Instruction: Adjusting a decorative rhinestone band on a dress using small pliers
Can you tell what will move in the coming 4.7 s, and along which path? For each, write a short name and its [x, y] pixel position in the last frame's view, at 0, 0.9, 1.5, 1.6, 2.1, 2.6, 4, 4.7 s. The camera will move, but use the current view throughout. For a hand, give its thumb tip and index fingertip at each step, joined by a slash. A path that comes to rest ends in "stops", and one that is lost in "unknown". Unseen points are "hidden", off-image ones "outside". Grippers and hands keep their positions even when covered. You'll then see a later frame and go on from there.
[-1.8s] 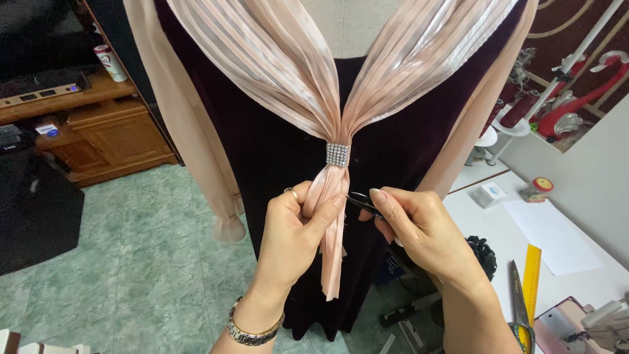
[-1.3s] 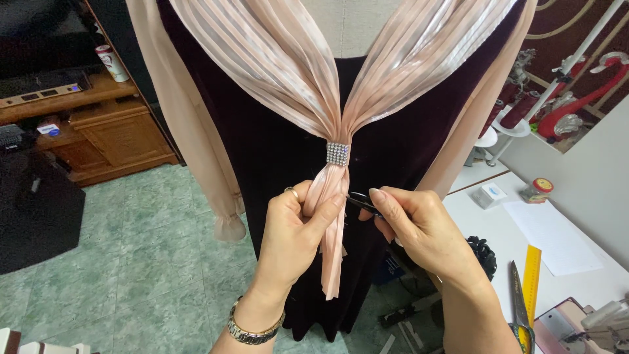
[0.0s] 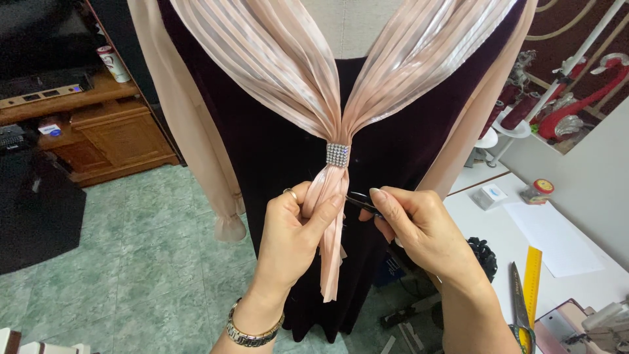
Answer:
black and red thread snips: [366, 203] [365, 202] [364, 202] [364, 204] [365, 203] [365, 202] [386, 204] [380, 217]
left hand: [339, 197]/[322, 220] [340, 197]/[316, 222] [339, 197]/[330, 215] [339, 197]/[328, 216] [340, 197]/[325, 218] [340, 199]/[333, 214] [341, 206]/[339, 204] [337, 217]/[337, 195]
right hand: [374, 192]/[364, 223] [373, 191]/[365, 225] [371, 192]/[363, 224] [371, 194]/[365, 226] [373, 192]/[372, 230] [373, 191]/[368, 227] [350, 207]/[352, 208] [348, 220]/[348, 222]

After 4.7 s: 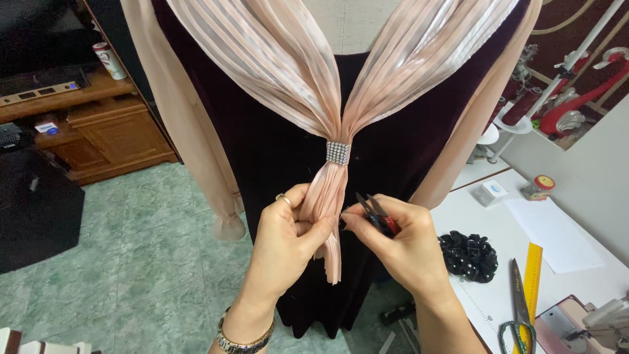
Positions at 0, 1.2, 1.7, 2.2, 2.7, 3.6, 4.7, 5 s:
black and red thread snips: [378, 215] [377, 194] [384, 193] [362, 181] [361, 185] [361, 185] [359, 186] [362, 200]
left hand: [335, 215]/[335, 193] [336, 189]/[338, 179] [344, 186]/[340, 177] [336, 179]/[340, 175] [335, 177]/[339, 174] [335, 179]/[339, 177] [336, 192]/[339, 191] [340, 197]/[340, 197]
right hand: [347, 218]/[346, 220] [348, 183]/[355, 203] [350, 188]/[345, 197] [377, 177]/[353, 192] [371, 179]/[370, 215] [371, 178]/[372, 213] [370, 179]/[359, 201] [371, 191]/[368, 228]

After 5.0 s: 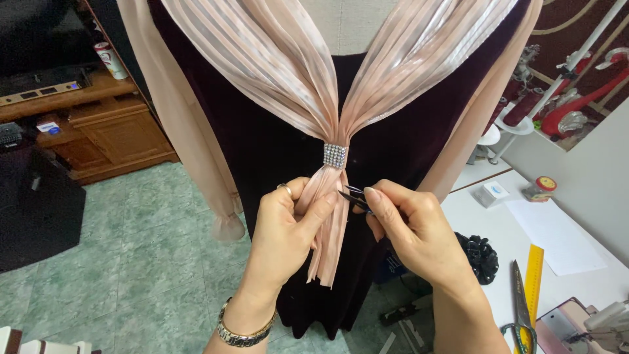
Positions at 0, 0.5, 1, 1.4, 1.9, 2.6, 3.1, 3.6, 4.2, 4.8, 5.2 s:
black and red thread snips: [359, 199] [361, 201] [360, 202] [357, 202] [359, 202] [403, 201] [426, 200] [410, 215] [391, 222] [381, 214] [382, 220]
thin pale loose thread: hidden hidden hidden hidden hidden [358, 202] [372, 188] [377, 230] hidden hidden hidden
left hand: [337, 195]/[337, 195] [334, 195]/[333, 200] [334, 195]/[333, 198] [340, 194]/[339, 197] [341, 192]/[340, 198] [337, 193]/[334, 199] [333, 193]/[333, 196] [339, 220]/[335, 212] [346, 219]/[334, 213] [343, 218]/[335, 226] [344, 219]/[340, 222]
right hand: [368, 189]/[365, 226] [373, 192]/[374, 229] [372, 192]/[369, 229] [368, 191]/[365, 227] [369, 186]/[368, 229] [371, 202]/[370, 201] [392, 181]/[391, 186] [380, 207]/[368, 203] [357, 217]/[353, 217] [351, 210]/[352, 217] [353, 219]/[355, 226]

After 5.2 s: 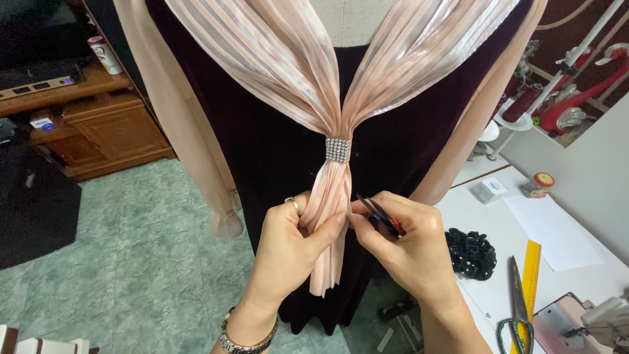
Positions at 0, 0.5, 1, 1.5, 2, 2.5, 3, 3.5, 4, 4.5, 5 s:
black and red thread snips: [382, 216] [395, 210] [385, 217] [377, 215] [403, 200] [372, 215] [428, 189] [421, 189] [418, 187] [395, 177] [365, 174]
pink pleated dress tie with rhinestone band: [331, 196] [330, 194] [330, 194] [330, 194] [330, 194] [329, 195] [331, 194] [344, 193] [335, 199] stops
thin pale loose thread: hidden [361, 223] [354, 226] [348, 228] [367, 218] [349, 226] [381, 191] [375, 188] [368, 187] [356, 149] [350, 159]
left hand: [344, 215]/[340, 218] [342, 218]/[329, 227] [345, 217]/[340, 211] [342, 214]/[337, 219] [343, 213]/[336, 215] [341, 208]/[327, 224] [341, 208]/[328, 218] [347, 180]/[339, 166] [372, 196]/[368, 162] [342, 149]/[342, 147] [344, 156]/[341, 159]
right hand: [353, 215]/[356, 223] [370, 201]/[364, 203] [356, 206]/[360, 209] [350, 212]/[346, 207] [381, 202]/[368, 199] [358, 207]/[350, 199] [398, 181]/[390, 187] [385, 181]/[379, 187] [380, 179]/[375, 184] [392, 183]/[383, 171] [365, 179]/[372, 167]

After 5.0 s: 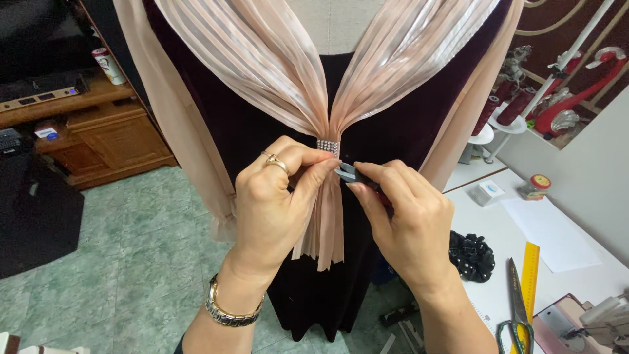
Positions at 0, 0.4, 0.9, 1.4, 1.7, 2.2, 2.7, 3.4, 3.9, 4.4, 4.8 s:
black and red thread snips: [354, 175] [363, 172] [445, 247] [585, 337] outside outside outside outside outside [436, 259] [370, 207]
thin pale loose thread: [338, 160] [338, 163] [402, 215] [517, 296] hidden hidden hidden hidden hidden hidden hidden
left hand: [332, 158]/[330, 161] [332, 160]/[329, 166] [396, 213]/[388, 215] [513, 320]/[516, 284] [521, 340]/[523, 314] [483, 334]/[485, 321] [472, 322]/[476, 310] [442, 313]/[449, 301] [450, 301]/[460, 298] [318, 214]/[292, 196] [316, 205]/[308, 182]
right hand: [354, 180]/[361, 168] [367, 176]/[362, 172] [391, 234]/[406, 203] [534, 301]/[534, 306] outside outside outside outside outside [404, 235]/[400, 234] [339, 195]/[334, 193]

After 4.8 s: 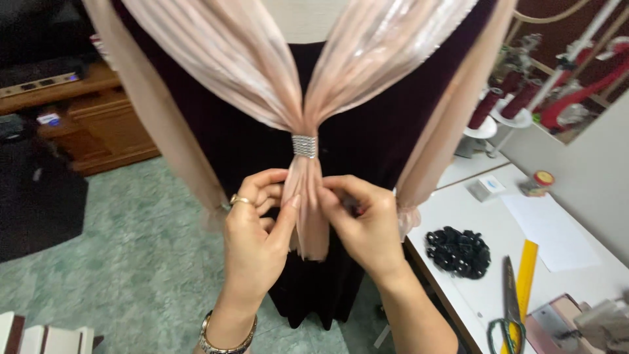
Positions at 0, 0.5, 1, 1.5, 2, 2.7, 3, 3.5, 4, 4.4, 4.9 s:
black and red thread snips: [351, 204] [372, 196] [377, 195] [366, 198] [358, 195] [350, 202] [351, 200] [342, 200] [383, 184] [355, 195] [347, 192]
left hand: [296, 201]/[288, 176] [291, 193]/[292, 171] [300, 197]/[302, 190] [317, 195]/[316, 171] [303, 181]/[311, 177] [305, 183]/[309, 181] [304, 181]/[305, 190] [306, 183]/[304, 194] [306, 185]/[304, 193] stops
right hand: [320, 191]/[315, 188] [330, 189]/[323, 198] [337, 186]/[333, 196] [327, 189]/[324, 197] [323, 184]/[324, 179] [319, 195]/[321, 194] [321, 191]/[311, 192] [316, 186]/[311, 185] [340, 177]/[334, 184] [321, 190]/[313, 191] [313, 189]/[309, 192]

